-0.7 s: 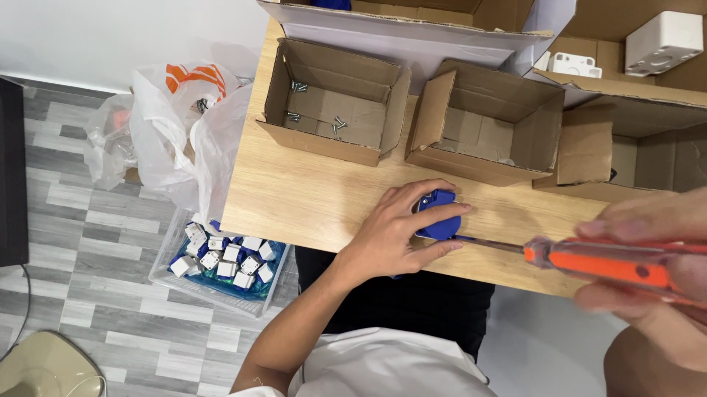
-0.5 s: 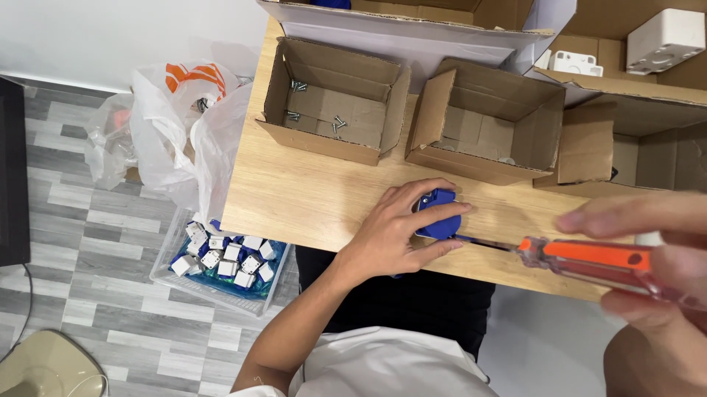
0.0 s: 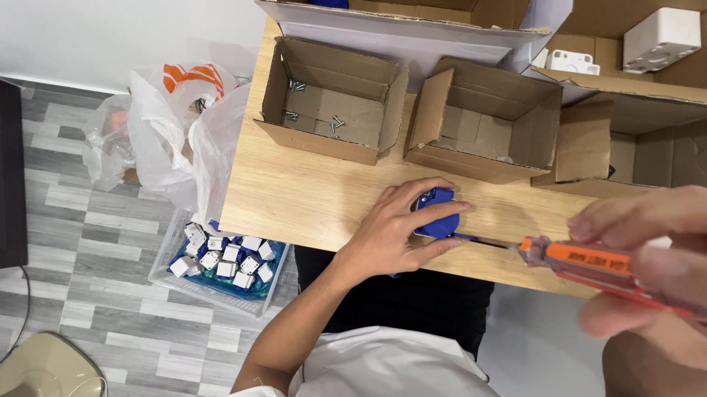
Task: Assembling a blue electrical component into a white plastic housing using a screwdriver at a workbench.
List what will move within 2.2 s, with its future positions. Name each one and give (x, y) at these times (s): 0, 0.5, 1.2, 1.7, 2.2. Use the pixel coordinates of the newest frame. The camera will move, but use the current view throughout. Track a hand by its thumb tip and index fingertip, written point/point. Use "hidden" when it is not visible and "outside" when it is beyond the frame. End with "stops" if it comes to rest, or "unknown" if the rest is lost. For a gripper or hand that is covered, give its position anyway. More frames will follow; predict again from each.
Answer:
right hand: (602, 311)/(649, 253) (564, 298)/(635, 243) (571, 297)/(650, 254) (566, 285)/(621, 233) (573, 269)/(625, 226)

